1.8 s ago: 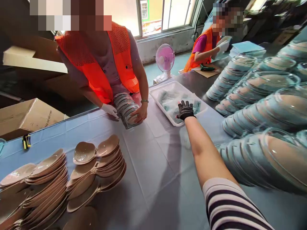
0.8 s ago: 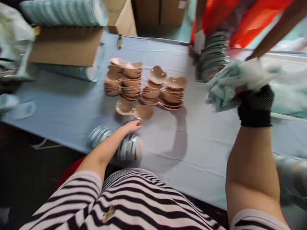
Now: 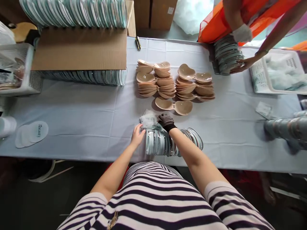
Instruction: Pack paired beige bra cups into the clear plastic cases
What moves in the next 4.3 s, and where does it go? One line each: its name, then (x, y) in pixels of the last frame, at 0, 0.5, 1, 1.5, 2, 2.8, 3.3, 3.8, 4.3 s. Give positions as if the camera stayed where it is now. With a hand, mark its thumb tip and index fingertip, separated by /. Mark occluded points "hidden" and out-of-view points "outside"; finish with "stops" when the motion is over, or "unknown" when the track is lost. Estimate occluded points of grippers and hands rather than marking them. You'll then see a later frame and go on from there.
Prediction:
pair of beige bra cups: (174, 105) (174, 105) (174, 105) (172, 107) (171, 110) (166, 147) (164, 152) (168, 155) (170, 153)
left hand: (144, 130)/(143, 125) (142, 125)/(139, 118) (150, 117)/(151, 117) (169, 112)/(171, 111) (176, 106)/(174, 108) (171, 141)/(169, 144) (173, 147)/(170, 150) (171, 151)/(169, 153) (173, 149)/(174, 152)
right hand: (158, 121)/(158, 117) (157, 120)/(158, 121) (157, 118)/(155, 119) (184, 118)/(184, 118) (178, 108)/(175, 107) (175, 139)/(172, 140) (173, 144)/(172, 146) (174, 148)/(175, 151) (183, 137)/(181, 139)

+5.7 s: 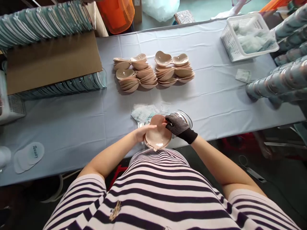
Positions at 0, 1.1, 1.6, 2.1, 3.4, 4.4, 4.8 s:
pair of beige bra cups: (157, 133) (146, 123) (144, 129) (171, 146) (158, 139) hidden hidden
single white sachet with teal logo: hidden (141, 120) (143, 130) (169, 146) hidden hidden hidden
right hand: (164, 124)/(165, 124) (149, 123)/(149, 125) (159, 139)/(160, 127) (173, 150)/(168, 147) (157, 143)/(161, 139) (161, 143)/(160, 141) (155, 145)/(156, 142)

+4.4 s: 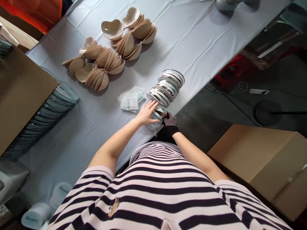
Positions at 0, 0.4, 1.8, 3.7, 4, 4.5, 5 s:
pair of beige bra cups: hidden hidden (141, 45) (140, 67) (140, 90) (134, 138) (133, 165)
pair of beige bra cups: hidden hidden (145, 48) (145, 63) stops
left hand: (158, 121)/(158, 103) (158, 120)/(161, 106) (130, 100)/(128, 98) (133, 69)/(137, 69) (132, 87)/(136, 91) (127, 133)/(134, 134) (130, 162)/(134, 158)
right hand: (164, 116)/(162, 115) (159, 122)/(159, 118) (142, 50)/(142, 52) unknown

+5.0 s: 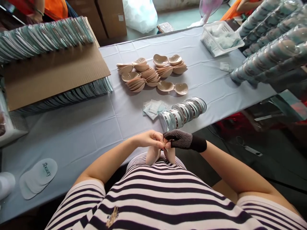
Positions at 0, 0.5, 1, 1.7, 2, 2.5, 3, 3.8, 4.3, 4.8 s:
pair of beige bra cups: (161, 153) (157, 150) (153, 142) (149, 129) (145, 123) (146, 118) (158, 122) (183, 128) (175, 136) (169, 127)
single white sachet with teal logo: hidden hidden hidden (154, 106) (153, 107) (144, 119) (158, 126) hidden hidden hidden
left hand: (166, 147)/(162, 149) (157, 154)/(162, 147) (150, 129)/(150, 136) (147, 125)/(149, 125) (144, 121)/(146, 120) (139, 113)/(146, 113) unknown
right hand: (164, 146)/(165, 146) (172, 133)/(172, 134) (152, 133)/(148, 124) (155, 106)/(156, 100) (157, 104)/(157, 104) (149, 121)/(146, 120) (164, 129)/(160, 123) (186, 132)/(186, 126) (176, 142)/(178, 133) (172, 132)/(174, 127)

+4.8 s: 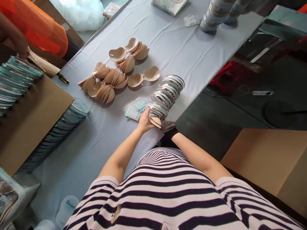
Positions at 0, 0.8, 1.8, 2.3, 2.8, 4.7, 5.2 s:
row of clear plastic cases: (166, 98) (166, 98) (166, 98) (166, 98) (166, 98) (186, 88) (186, 90)
left hand: (157, 126)/(151, 109) (158, 124)/(155, 112) (162, 127)/(159, 114) (149, 119)/(146, 110) (154, 125)/(153, 113) (173, 67)/(173, 72) (175, 69)/(173, 74)

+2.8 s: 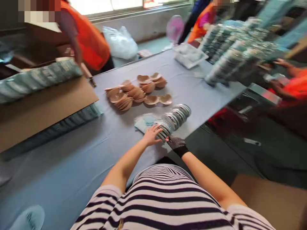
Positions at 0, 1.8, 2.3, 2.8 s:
row of clear plastic cases: (172, 121) (196, 114) stops
left hand: (161, 141)/(163, 130) (185, 99)/(184, 103) (186, 101)/(184, 104) (189, 100)/(185, 102)

